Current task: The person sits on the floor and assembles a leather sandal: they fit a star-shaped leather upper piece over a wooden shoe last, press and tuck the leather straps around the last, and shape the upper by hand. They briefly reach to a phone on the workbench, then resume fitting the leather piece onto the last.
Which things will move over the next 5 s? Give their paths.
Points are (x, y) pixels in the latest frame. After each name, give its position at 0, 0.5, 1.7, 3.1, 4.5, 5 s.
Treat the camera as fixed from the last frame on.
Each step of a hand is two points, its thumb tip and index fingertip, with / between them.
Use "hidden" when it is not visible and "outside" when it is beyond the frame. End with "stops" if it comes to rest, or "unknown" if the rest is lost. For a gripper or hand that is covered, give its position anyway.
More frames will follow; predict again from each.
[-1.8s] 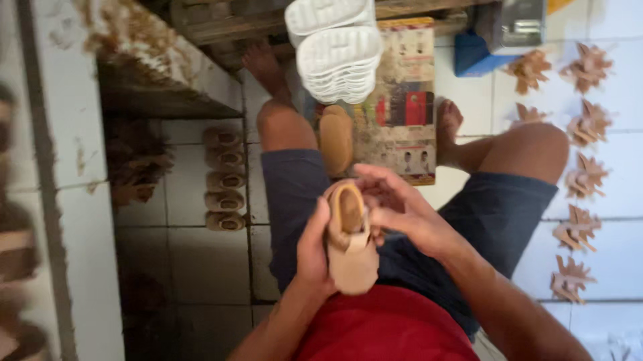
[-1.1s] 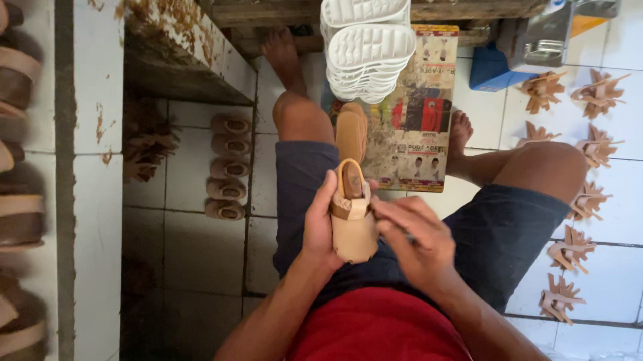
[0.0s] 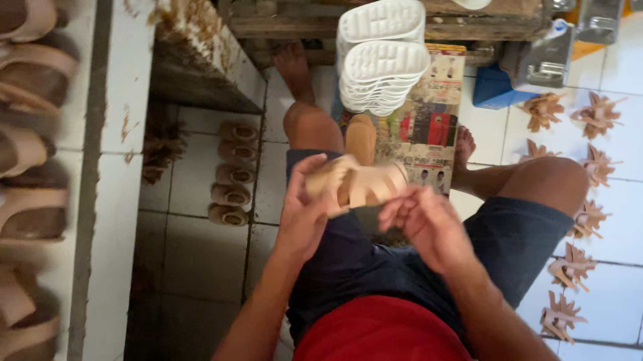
tan closed-toe sandal on a last: (357, 187) (366, 209) (334, 201) (231, 221) (232, 236) (232, 236)
left hand: (331, 190)/(327, 159) (352, 215)/(373, 184) (334, 205)/(333, 193) (222, 220)/(219, 219) outside outside
right hand: (423, 192)/(390, 200) (401, 188)/(376, 166) (347, 201)/(344, 186) (391, 195)/(393, 190) unknown

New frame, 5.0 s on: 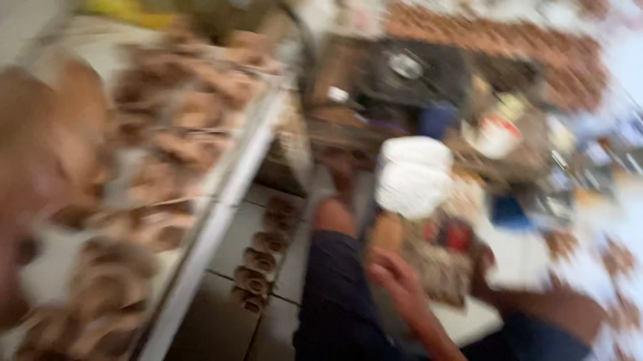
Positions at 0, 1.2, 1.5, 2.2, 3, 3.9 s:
wooden shoe last: (80, 110) (443, 297) (446, 293) (437, 260) (450, 266) (490, 357)
wooden shoe last: (22, 125) (422, 266) stops
tan insole: (387, 236) (388, 239) (386, 242) (404, 249) (443, 240) (506, 317)
left hand: (63, 180)/(67, 173) (379, 243)/(369, 213) (379, 241)/(376, 226) (397, 267)/(392, 232) (473, 307)/(438, 232) outside/(492, 307)
right hand: (376, 268)/(373, 250) (448, 283)/(447, 273) (454, 282)/(448, 269) (440, 285)/(451, 257) (451, 306)/(477, 283) (525, 348)/(479, 319)

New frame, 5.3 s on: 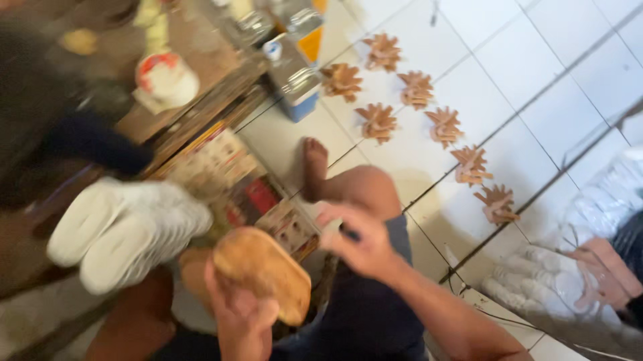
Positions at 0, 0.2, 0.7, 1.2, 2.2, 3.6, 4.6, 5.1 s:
wooden shoe last: (263, 276) (292, 271) (291, 249) (298, 272) (273, 211) (187, 306) (250, 339) outside
tan insole: (256, 263) (288, 258) hidden hidden hidden hidden hidden hidden
star-shaped leather upper: (377, 121) (377, 121) (376, 117) (290, 108) (232, 178) (285, 245) (231, 308) (289, 339)
star-shaped leather upper: hidden hidden hidden (280, 118) (218, 186) stops
left hand: (274, 305)/(220, 250) (294, 281)/(252, 228) (292, 235)/(264, 211) (296, 284)/(276, 250) (290, 234)/(270, 189) (196, 323)/(148, 290) (272, 347)/(264, 312) outside/(295, 339)
right hand: (325, 237)/(325, 214) (391, 128)/(388, 126) (343, 127)/(351, 120) (338, 128)/(334, 123) (246, 177)/(242, 174) (304, 255)/(303, 253) (268, 340)/(251, 343) outside

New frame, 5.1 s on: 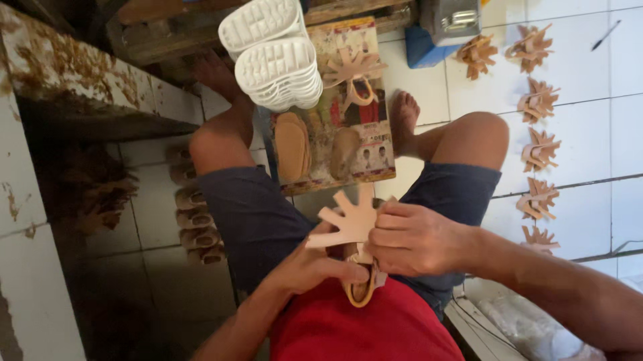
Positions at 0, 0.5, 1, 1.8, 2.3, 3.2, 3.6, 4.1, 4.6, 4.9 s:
wooden shoe last: (357, 266) (339, 220) (346, 214) (350, 247) (356, 305) (355, 316) stops
star-shaped leather upper: (355, 225) (331, 181) (340, 176) (346, 228) (354, 286) (351, 284) (346, 284) stops
left hand: (358, 275)/(369, 224) (347, 229)/(315, 176) (361, 229)/(349, 175) (359, 275)/(342, 201) (366, 343)/(348, 251) (341, 298)/(344, 270) (339, 301)/(340, 275) (341, 301)/(342, 273) (338, 305)/(339, 274) (339, 307)/(340, 275)
right hand: (379, 259)/(372, 247) (350, 260)/(373, 214) (358, 230)/(413, 178) (358, 238)/(352, 228) (365, 298)/(354, 263) (358, 300)/(341, 270) (354, 300)/(336, 273) (355, 300)/(338, 268) (353, 302)/(331, 267) (352, 303)/(330, 270)

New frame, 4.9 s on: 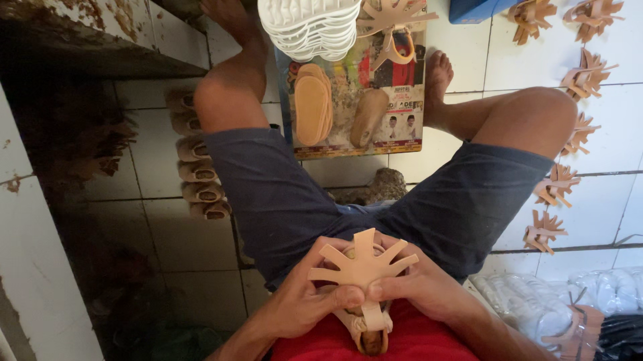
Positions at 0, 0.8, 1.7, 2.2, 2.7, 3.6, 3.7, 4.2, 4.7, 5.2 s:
wooden shoe last: (369, 300) (363, 302) (343, 306) (334, 319) (354, 307) (394, 306) (396, 305) (389, 302) (351, 275) (356, 276)
star-shaped leather upper: (364, 269) (356, 275) (326, 286) (314, 299) (343, 286) (406, 278) (410, 278) (406, 277) (350, 243) (356, 245)
left hand: (357, 292)/(357, 254) (348, 297)/(344, 260) (314, 305)/(303, 264) (303, 322)/(309, 273) (339, 307)/(330, 268) (384, 288)/(376, 275) (381, 290)/(378, 276) (365, 268)/(372, 273) (322, 247)/(343, 228) (331, 250)/(350, 235)
right hand: (373, 289)/(348, 249) (371, 298)/(355, 235) (372, 279)/(357, 278) (359, 299)/(343, 273) (378, 286)/(358, 213) (424, 287)/(399, 258) (430, 288)/(401, 260) (425, 287)/(393, 253) (363, 259)/(347, 225) (374, 259)/(354, 225)

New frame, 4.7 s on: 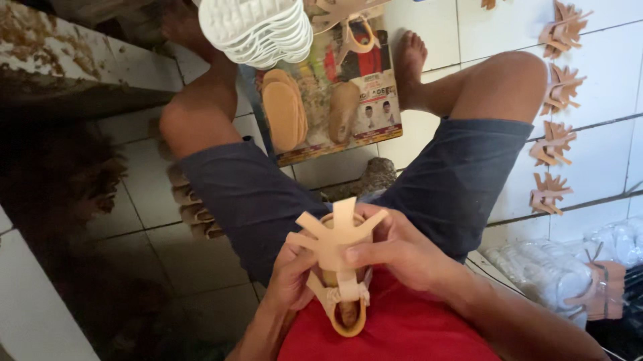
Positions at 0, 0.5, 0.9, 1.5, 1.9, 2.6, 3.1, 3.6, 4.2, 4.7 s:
wooden shoe last: (346, 273) (351, 273) (390, 288) (418, 307) (420, 327) (363, 305) (369, 307) (367, 311) stops
star-shaped leather upper: (340, 241) (347, 242) (404, 262) (406, 325) (398, 335) (359, 283) (374, 291) (374, 295) (365, 292) (366, 299)
left hand: (312, 249)/(334, 226) (323, 251)/(341, 233) (360, 260)/(368, 263) (375, 296)/(390, 266) (382, 322)/(410, 280) (360, 287)/(354, 261) (371, 299)/(364, 268) (373, 311)/(358, 272) (368, 307)/(350, 268) (368, 317)/(349, 276)
right hand: (353, 256)/(334, 224) (363, 254)/(342, 222) (425, 268)/(394, 246) (442, 330)/(413, 293) (446, 338)/(406, 307) (374, 272)/(345, 225) (359, 250)/(369, 255) (358, 253)/(367, 263) (379, 270)/(365, 247) (383, 283)/(368, 271)

